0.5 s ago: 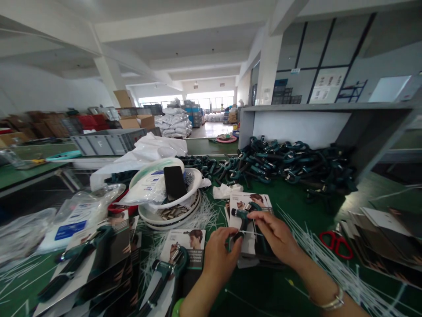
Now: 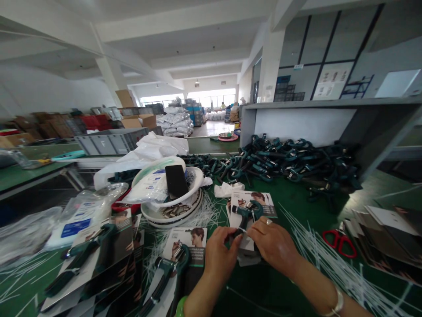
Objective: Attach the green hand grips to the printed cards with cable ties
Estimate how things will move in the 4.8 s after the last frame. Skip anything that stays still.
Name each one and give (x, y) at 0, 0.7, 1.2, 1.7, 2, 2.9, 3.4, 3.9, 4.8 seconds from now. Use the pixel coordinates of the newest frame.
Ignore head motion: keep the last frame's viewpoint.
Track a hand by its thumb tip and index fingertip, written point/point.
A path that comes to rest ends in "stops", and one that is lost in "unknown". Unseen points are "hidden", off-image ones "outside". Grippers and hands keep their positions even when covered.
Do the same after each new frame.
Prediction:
green hand grip tied to printed card: (249, 217) (253, 218) (257, 222) (259, 221) (261, 224) (262, 221) (262, 221) (256, 221) (250, 220)
red-handled scissors: (340, 240) (340, 240) (340, 240) (338, 235) (285, 234) (273, 221) (273, 223) (276, 234) (271, 229)
left hand: (238, 236)/(236, 233) (244, 229)/(239, 227) (242, 231)/(237, 229) (256, 225)/(254, 226) (250, 219)/(252, 225) (252, 219)/(253, 226) (247, 215)/(249, 223) (242, 226)/(238, 227) (243, 229)/(240, 229)
right hand: (253, 234)/(249, 239) (257, 240)/(251, 244) (317, 230)/(317, 232) (328, 230)/(322, 226) (293, 246)/(283, 226) (276, 218)/(265, 209) (277, 223)/(269, 215) (275, 247)/(274, 233) (270, 244)/(267, 229)

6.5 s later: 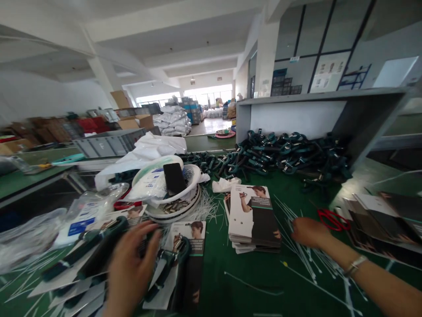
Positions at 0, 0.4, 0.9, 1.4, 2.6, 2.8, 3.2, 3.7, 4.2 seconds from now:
printed card: (253, 216) (252, 216) (252, 214) (248, 218) (251, 210) (253, 211) (248, 216) (254, 225) (245, 233)
white cable tie: hidden hidden (303, 238) (282, 243) (286, 239) (282, 241) (268, 245) hidden hidden
left hand: (178, 238)/(177, 228) (240, 217)/(231, 215) (241, 214)/(229, 211) (241, 220)/(236, 210) (248, 220)/(241, 206) (251, 226)/(246, 213) (248, 226)/(238, 209) (243, 232)/(238, 212) (236, 235)/(241, 223)
right hand: (294, 233)/(297, 235) (300, 229)/(302, 234) (302, 218)/(303, 221) (262, 219)/(265, 223) (262, 220)/(264, 219) (259, 217)/(262, 218) (257, 227)/(261, 229) (272, 217)/(272, 221) (246, 226)/(243, 226)

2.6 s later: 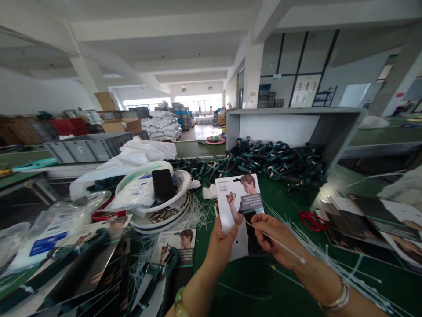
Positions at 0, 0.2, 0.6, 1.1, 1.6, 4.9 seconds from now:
printed card: (241, 214) (243, 216) (238, 221) (244, 230) (235, 238) (239, 229)
white cable tie: (274, 240) (270, 242) (257, 248) hidden hidden hidden
left hand: (238, 224)/(232, 211) (241, 229)/(236, 217) (238, 230)/(229, 214) (234, 236)/(228, 217) (227, 239)/(232, 227) (228, 236)/(226, 222)
right hand: (251, 223)/(253, 222) (248, 221)/(251, 221) (247, 231)/(251, 233) (261, 220)/(260, 224) (237, 230)/(234, 230) unknown

